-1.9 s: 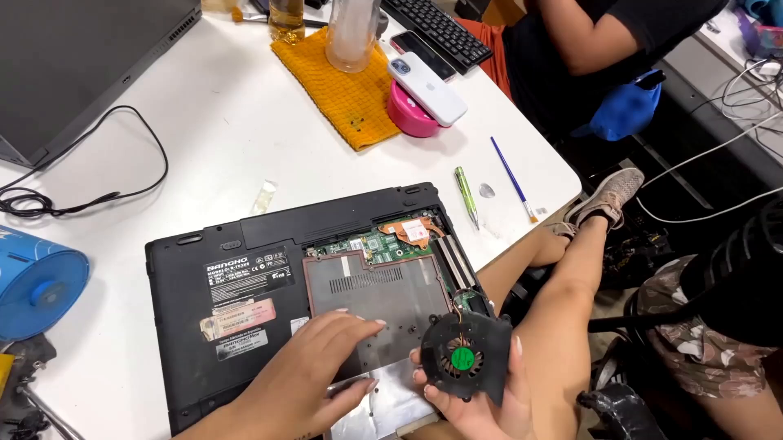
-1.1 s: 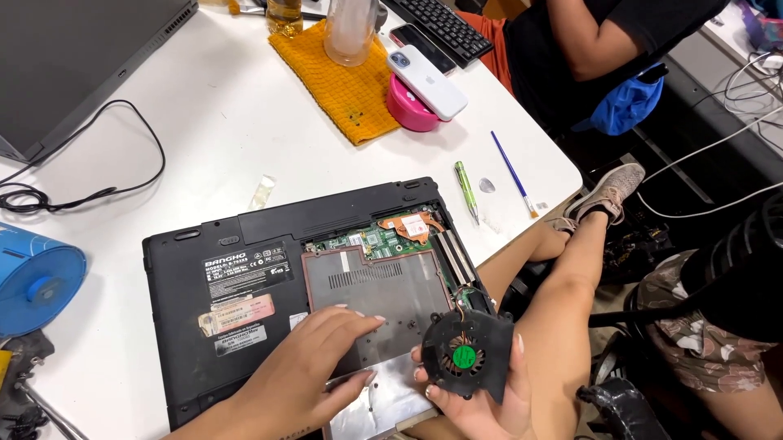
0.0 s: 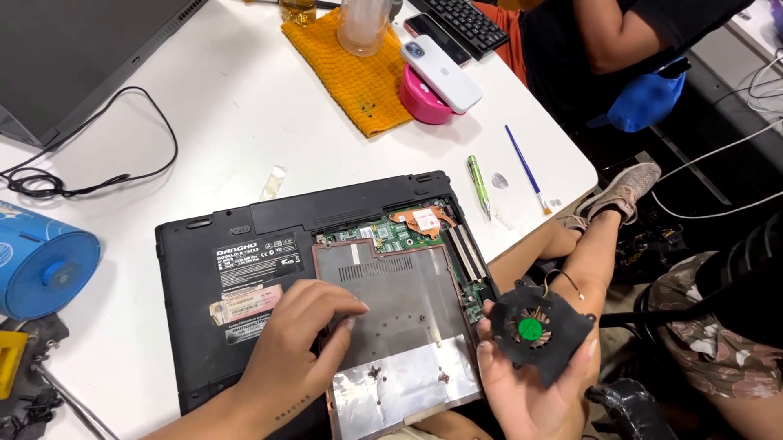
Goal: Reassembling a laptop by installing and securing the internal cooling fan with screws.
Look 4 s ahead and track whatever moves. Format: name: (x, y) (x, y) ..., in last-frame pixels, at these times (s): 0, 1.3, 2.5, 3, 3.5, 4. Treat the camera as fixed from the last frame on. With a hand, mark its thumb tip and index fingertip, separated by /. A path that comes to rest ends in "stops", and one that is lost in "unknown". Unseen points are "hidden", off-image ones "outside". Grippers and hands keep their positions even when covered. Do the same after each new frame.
black cooling fan with green sticker: (535, 330) (411, 349) (386, 348) (390, 352) (388, 357) (375, 333)
copper-edged laptop cover panel: (394, 332) (394, 332) (403, 315) (405, 317) (402, 316) (393, 326)
left hand: (351, 323)/(365, 315) (367, 339)/(373, 325) (385, 397)/(390, 312) (388, 399)/(392, 317) (386, 400)/(397, 321) (370, 371)/(370, 307)
right hand: (593, 341)/(521, 296) (402, 398)/(419, 312) (447, 372)/(457, 367) (445, 372)/(450, 365) (451, 367)/(448, 359) (465, 355)/(476, 343)

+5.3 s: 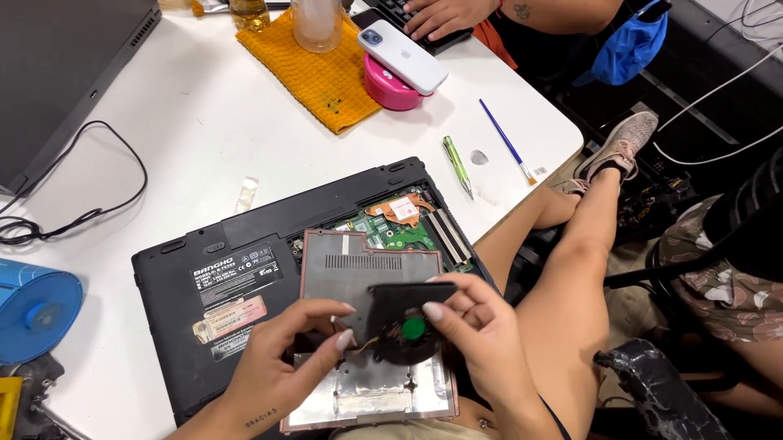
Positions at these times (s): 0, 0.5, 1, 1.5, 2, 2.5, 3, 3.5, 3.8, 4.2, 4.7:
black cooling fan with green sticker: (407, 323) (431, 311) (404, 347) (382, 343) (378, 368) (449, 321) (479, 313) (403, 385) (382, 371) (378, 362) (378, 361)
left hand: (344, 337)/(351, 313) (331, 324)/(337, 312) (351, 342)/(354, 298) (342, 332)/(349, 321) (338, 339)/(351, 316) (335, 331)/(350, 310) (310, 315)/(325, 306) (325, 324)/(338, 318) (325, 324)/(338, 317) (328, 324)/(341, 318) (336, 329)/(345, 323)
right hand: (431, 308)/(433, 286) (456, 297)/(456, 275) (424, 331)/(419, 296) (403, 368)/(411, 289) (394, 423)/(366, 308) (470, 358)/(435, 269) (529, 283)/(450, 271) (394, 389)/(395, 371) (376, 366)/(362, 338) (386, 347)/(377, 317) (387, 407)/(381, 321)

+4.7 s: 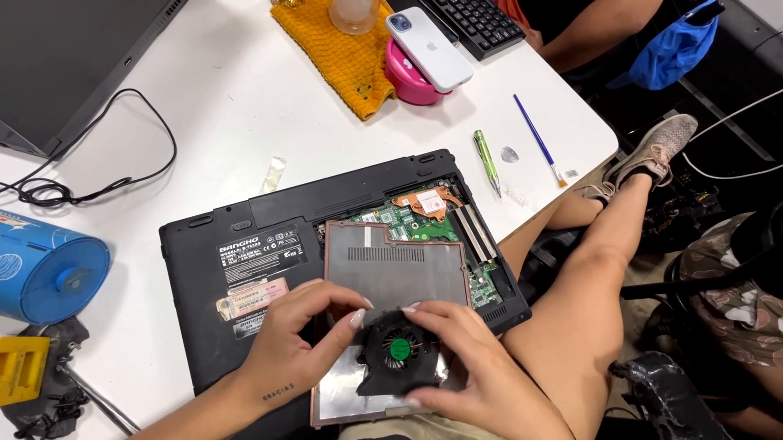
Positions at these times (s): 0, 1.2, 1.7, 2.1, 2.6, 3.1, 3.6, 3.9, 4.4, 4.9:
black cooling fan with green sticker: (399, 352) (414, 341) (418, 340) (420, 340) (417, 337) (415, 336) (414, 335) (410, 333) stops
copper-edged laptop cover panel: (395, 312) (437, 301) (446, 299) (435, 300) (432, 298) (433, 297) (435, 299) (445, 301) (452, 308) (440, 307)
left hand: (360, 316)/(368, 311) (393, 380)/(399, 318) (393, 383)/(396, 320) (392, 382)/(398, 320) (390, 380)/(398, 318) (394, 381)/(398, 317) (392, 380)/(397, 316) (388, 377)/(393, 316) (381, 373)/(387, 315) (384, 372)/(386, 318)
right hand: (405, 399)/(404, 312) (430, 390)/(446, 309) (433, 376)/(440, 303) (433, 375)/(433, 301) (435, 373)/(428, 293) (432, 374)/(426, 294) (431, 374)/(427, 292) (449, 375)/(463, 302) (458, 361)/(466, 351) (478, 306)/(481, 264)

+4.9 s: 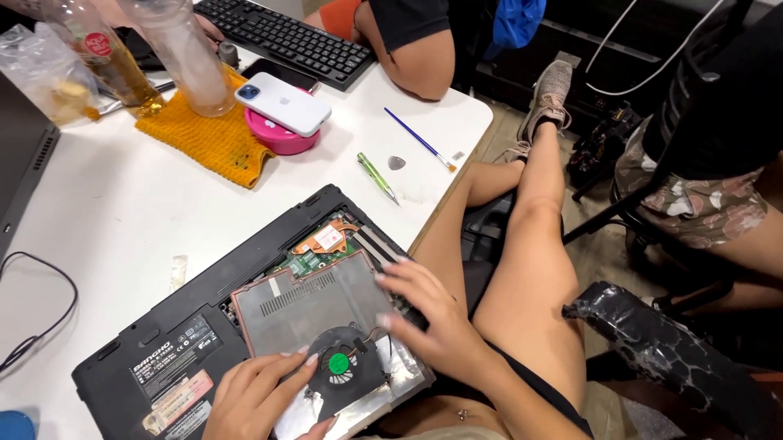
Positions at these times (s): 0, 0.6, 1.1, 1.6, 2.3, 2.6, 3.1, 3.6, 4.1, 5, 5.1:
black cooling fan with green sticker: (341, 368) (319, 385) (284, 422) (265, 425) (272, 427) (271, 431) (275, 429) (275, 428) (282, 427) (294, 415) (297, 415)
copper-edged laptop cover panel: (328, 342) (312, 355) (246, 398) (240, 391) (246, 393) (247, 395) (253, 391) (253, 389) (259, 388) (266, 373) (268, 372)
left hand: (333, 416)/(317, 365) outside/(294, 375) outside/(260, 416) outside/(251, 419) outside/(242, 417) outside/(241, 424) outside/(238, 427) outside/(237, 427) outside outside outside
right hand: (383, 320)/(378, 280) (358, 283)/(328, 279) (285, 319)/(261, 322) outside/(272, 373) outside/(283, 381) outside/(283, 381) outside/(291, 376) (327, 426)/(310, 362) (335, 432)/(315, 360) (339, 387)/(326, 353) (341, 389)/(327, 351)

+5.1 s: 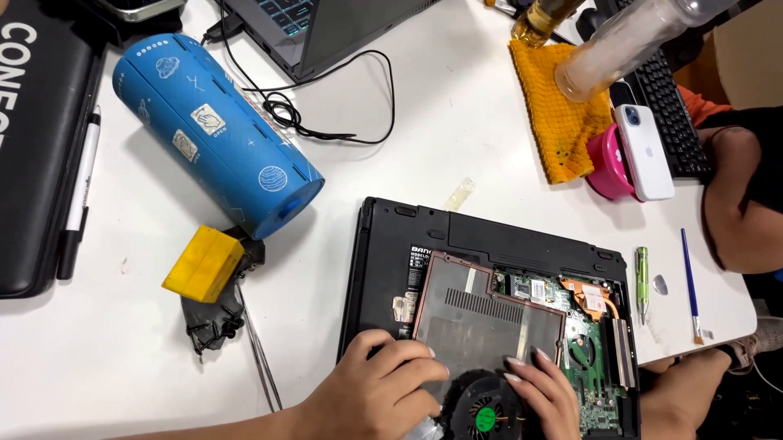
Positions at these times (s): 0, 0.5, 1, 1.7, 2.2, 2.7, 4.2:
black cooling fan with green sticker: (485, 413) (478, 412) (471, 411) (471, 407) (473, 410) (473, 414) (466, 396)
copper-edged laptop cover panel: (483, 351) (477, 351) (471, 354) (476, 357) (475, 359) (474, 363) hidden
left hand: (450, 419)/(430, 412) (440, 413)/(425, 412) (442, 417)/(428, 413) (443, 425)/(414, 409) (431, 402)/(425, 410) (436, 413)/(429, 409) unknown
right hand: (500, 416)/(509, 372) (488, 434)/(495, 367) outside/(499, 363) outside outside outside (610, 390)/(602, 379)

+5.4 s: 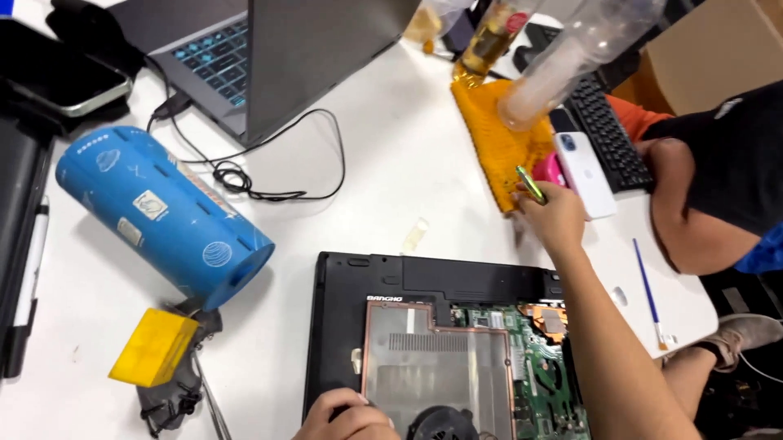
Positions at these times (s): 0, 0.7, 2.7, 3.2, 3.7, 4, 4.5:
copper-edged laptop cover panel: (437, 385) (437, 398) (469, 412) stops
green precision screwdriver: (532, 187) (561, 184) outside outside outside outside outside
left hand: (372, 425)/(388, 439) outside outside unknown
right hand: (519, 196)/(520, 188) (543, 192)/(552, 200) outside unknown

